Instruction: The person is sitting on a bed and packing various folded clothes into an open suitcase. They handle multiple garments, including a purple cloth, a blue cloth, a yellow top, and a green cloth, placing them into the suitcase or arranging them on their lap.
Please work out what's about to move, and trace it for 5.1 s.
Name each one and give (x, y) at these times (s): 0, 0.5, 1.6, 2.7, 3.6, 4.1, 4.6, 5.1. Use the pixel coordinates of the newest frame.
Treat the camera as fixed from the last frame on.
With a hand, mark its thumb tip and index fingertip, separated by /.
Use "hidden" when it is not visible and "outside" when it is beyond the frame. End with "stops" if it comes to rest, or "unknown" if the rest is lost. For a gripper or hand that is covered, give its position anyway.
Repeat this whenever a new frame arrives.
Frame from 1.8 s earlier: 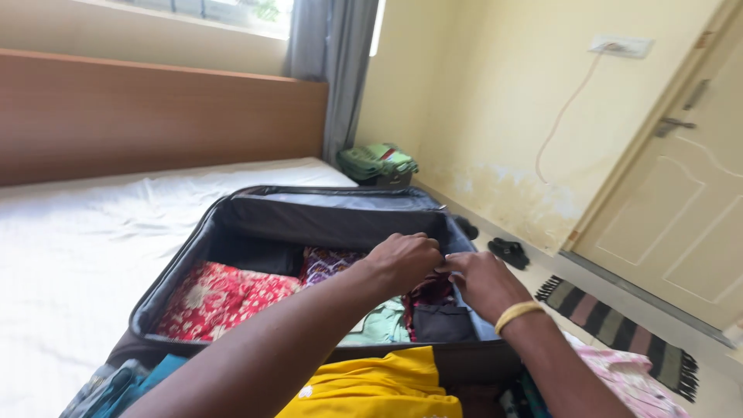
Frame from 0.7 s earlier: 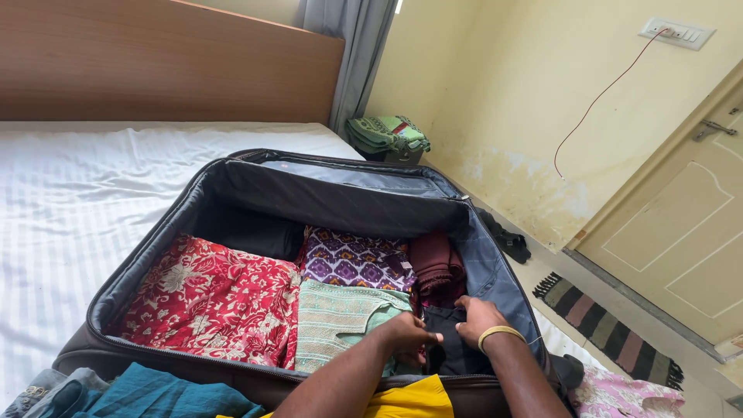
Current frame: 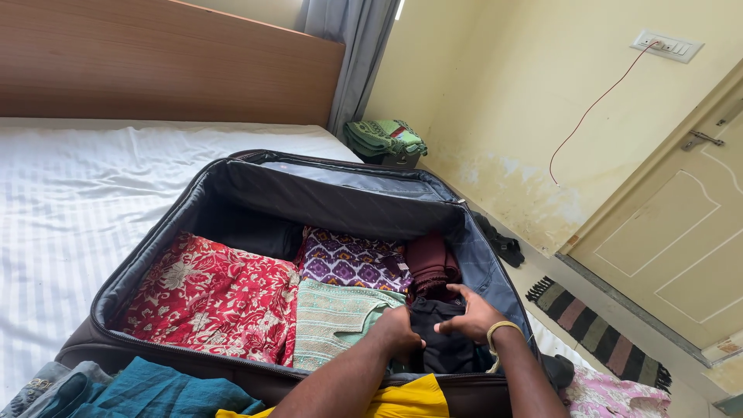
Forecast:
folded black cloth: (443, 337) (440, 325) (440, 301) (361, 322) (357, 323) (357, 331) stops
left hand: (424, 346)/(415, 322) (437, 297)/(418, 309) (415, 285)/(391, 293) (343, 347)/(355, 286) (355, 325)/(352, 284) (350, 328)/(344, 282) (340, 302)/(324, 310) (332, 328)/(314, 290)
right hand: (438, 326)/(449, 292) (450, 301)/(476, 272) (461, 287)/(451, 287) (403, 307)/(392, 289) (363, 342)/(363, 292) (368, 328)/(375, 284) (382, 324)/(386, 294) (380, 328)/(386, 297)

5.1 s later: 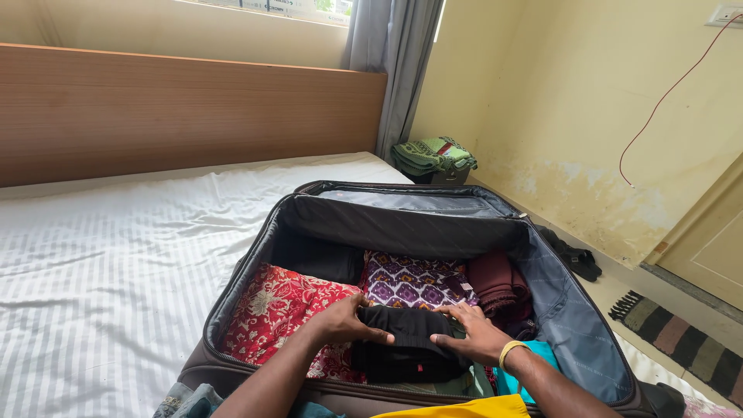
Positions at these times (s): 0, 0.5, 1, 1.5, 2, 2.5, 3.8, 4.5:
folded black cloth: (410, 343) (426, 336) (541, 301) outside outside outside outside outside
left hand: (386, 341)/(365, 304) (382, 337)/(383, 317) (493, 272)/(490, 254) (638, 409)/(640, 360) outside outside outside (540, 377)/(570, 388)
right hand: (434, 340)/(437, 308) (461, 356)/(453, 328) (570, 337)/(565, 315) outside outside outside outside (578, 408)/(584, 388)

